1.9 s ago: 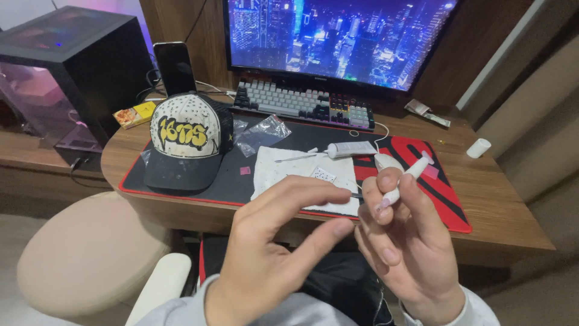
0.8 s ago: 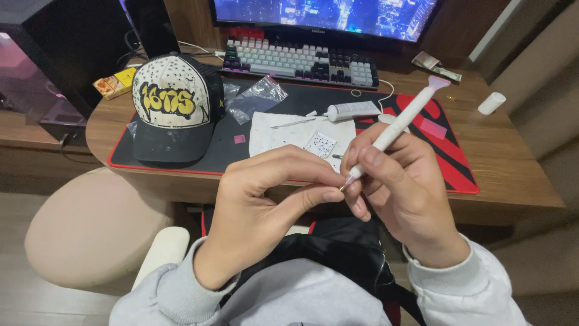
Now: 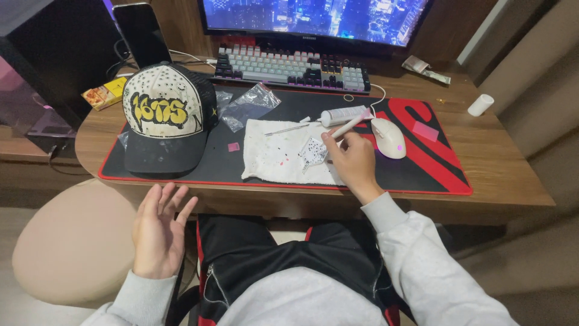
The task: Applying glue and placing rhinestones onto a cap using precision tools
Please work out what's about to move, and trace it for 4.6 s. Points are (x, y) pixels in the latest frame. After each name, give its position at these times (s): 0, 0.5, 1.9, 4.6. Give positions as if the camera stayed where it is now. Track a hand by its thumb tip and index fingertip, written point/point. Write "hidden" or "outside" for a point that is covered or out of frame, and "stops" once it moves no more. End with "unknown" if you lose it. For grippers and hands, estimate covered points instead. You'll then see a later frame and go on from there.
black and cream cap with yellow lettering: (166, 118) (166, 118) (174, 95) hidden
white rhinestone picker pen with pink ends: (348, 127) (341, 129) (407, 104) (532, 254)
left hand: (156, 188)/(159, 187) (153, 179)/(157, 171) (206, 151)/(198, 140) unknown
right hand: (325, 136)/(327, 139) (319, 141)/(324, 145) (364, 108)/(360, 114) (444, 219)/(432, 199)

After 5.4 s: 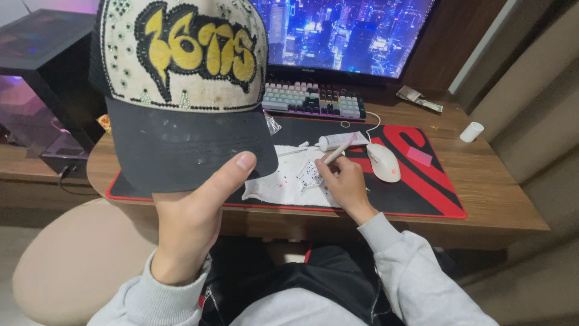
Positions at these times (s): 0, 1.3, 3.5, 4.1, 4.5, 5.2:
black and cream cap with yellow lettering: (185, 86) (208, 93) hidden hidden hidden (185, 85)
white rhinestone picker pen with pink ends: (337, 152) (330, 158) (466, 270) (470, 273) (474, 261) (346, 148)
left hand: (249, 156)/(218, 123) (266, 158)/(244, 128) unknown
right hand: (318, 162)/(320, 163) (312, 169)/(313, 170) (392, 239)/(385, 226) (397, 242)/(389, 228) (399, 235)/(393, 223) (326, 156)/(325, 159)

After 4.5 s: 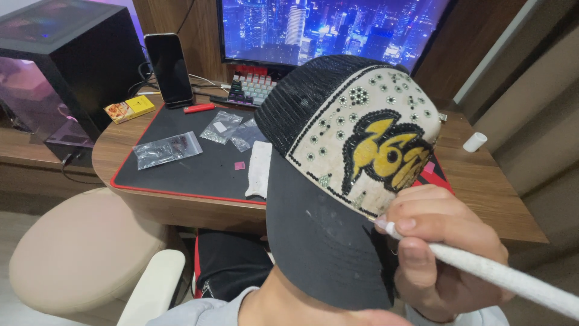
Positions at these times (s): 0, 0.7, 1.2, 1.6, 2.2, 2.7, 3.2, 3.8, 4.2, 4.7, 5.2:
black and cream cap with yellow lettering: hidden (203, 79) (214, 88) (218, 91) (224, 98) (237, 103) (331, 153) (328, 162) stops
white rhinestone picker pen with pink ends: (489, 270) (351, 151) (339, 157) (339, 156) (339, 157) (350, 150) (475, 189) (462, 217) (460, 217) (457, 215) (462, 210)
right hand: (414, 241)/(406, 228) (330, 158)/(329, 161) (319, 165)/(319, 168) (319, 164)/(319, 166) (320, 164)/(320, 167) (331, 155)/(329, 157) (404, 174)/(398, 174) (385, 195)/(381, 189) (382, 194)/(380, 186) (381, 193)/(378, 187) (394, 190)/(389, 186)

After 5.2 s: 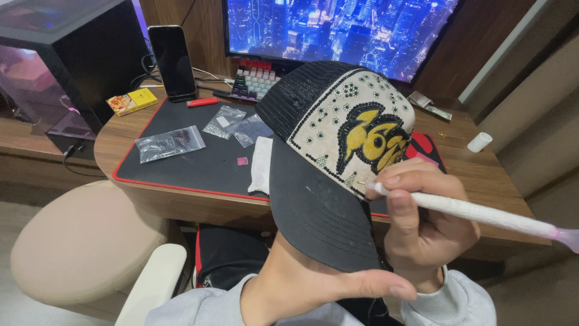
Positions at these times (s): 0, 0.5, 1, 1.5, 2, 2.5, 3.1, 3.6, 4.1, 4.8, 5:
black and cream cap with yellow lettering: (335, 161) (244, 93) (229, 91) (235, 95) (266, 106) (333, 158) stops
white rhinestone picker pen with pink ends: (472, 213) (409, 136) (345, 156) (343, 156) (394, 134) (482, 205) (473, 223) (470, 224) (470, 226) (480, 203) (469, 205)
left hand: (402, 286)/(378, 177) (296, 160)/(275, 122) (269, 140)/(246, 104) (276, 142)/(252, 102) (318, 170)/(297, 128) (408, 276)/(383, 183) (417, 297)/(392, 177) (416, 296)/(393, 178) (412, 296)/(392, 182) (404, 279)/(379, 178) (404, 272)/(378, 169)
right hand: (401, 190)/(395, 186) (368, 137)/(367, 141) (325, 165)/(325, 168) (323, 166)/(324, 168) (361, 137)/(359, 144) (408, 190)/(401, 188) (401, 200)/(396, 194) (397, 200)/(395, 194) (394, 200)/(393, 193) (411, 185)/(406, 185) (391, 184)/(388, 180)

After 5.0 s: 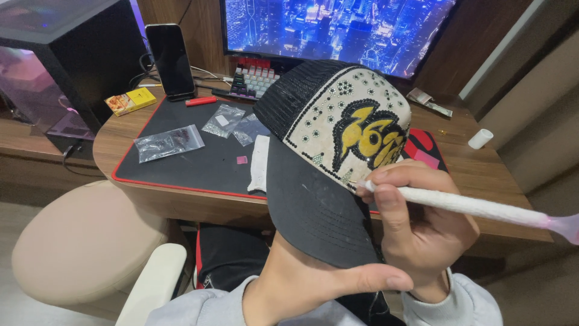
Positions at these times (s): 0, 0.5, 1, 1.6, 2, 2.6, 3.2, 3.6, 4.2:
black and cream cap with yellow lettering: (331, 158) (331, 156) (192, 87) (223, 94) (231, 97) (263, 113) (303, 136) (322, 150) (271, 120)
white rhinestone picker pen with pink ends: (469, 206) (464, 205) (351, 178) (336, 174) stops
metal tweezers: (347, 187) (347, 187) (347, 187) (348, 187) (349, 190) (394, 131) (407, 156) hidden hidden
left hand: (402, 275)/(376, 169) (398, 268)/(368, 165) (266, 139)/(234, 104) (285, 148)/(258, 112) (290, 152)/(265, 115) (318, 175)/(300, 134) (359, 214)/(339, 162) (370, 242)/(345, 174) (313, 171)/(295, 129)
right hand: (390, 184)/(387, 180) (399, 178)/(398, 175) (360, 166)/(355, 161) (364, 190)/(362, 182) (359, 194)/(359, 189) (386, 144)/(389, 145) (415, 150)/(421, 132) (440, 184)/(418, 168) (306, 260)/(308, 255)

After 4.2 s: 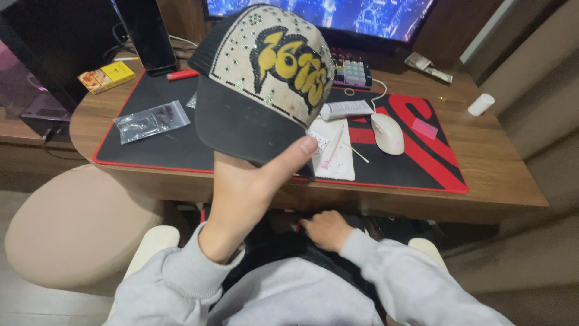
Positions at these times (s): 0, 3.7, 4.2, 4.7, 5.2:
black and cream cap with yellow lettering: (262, 89) (245, 90) (222, 64) (249, 81) (286, 94)

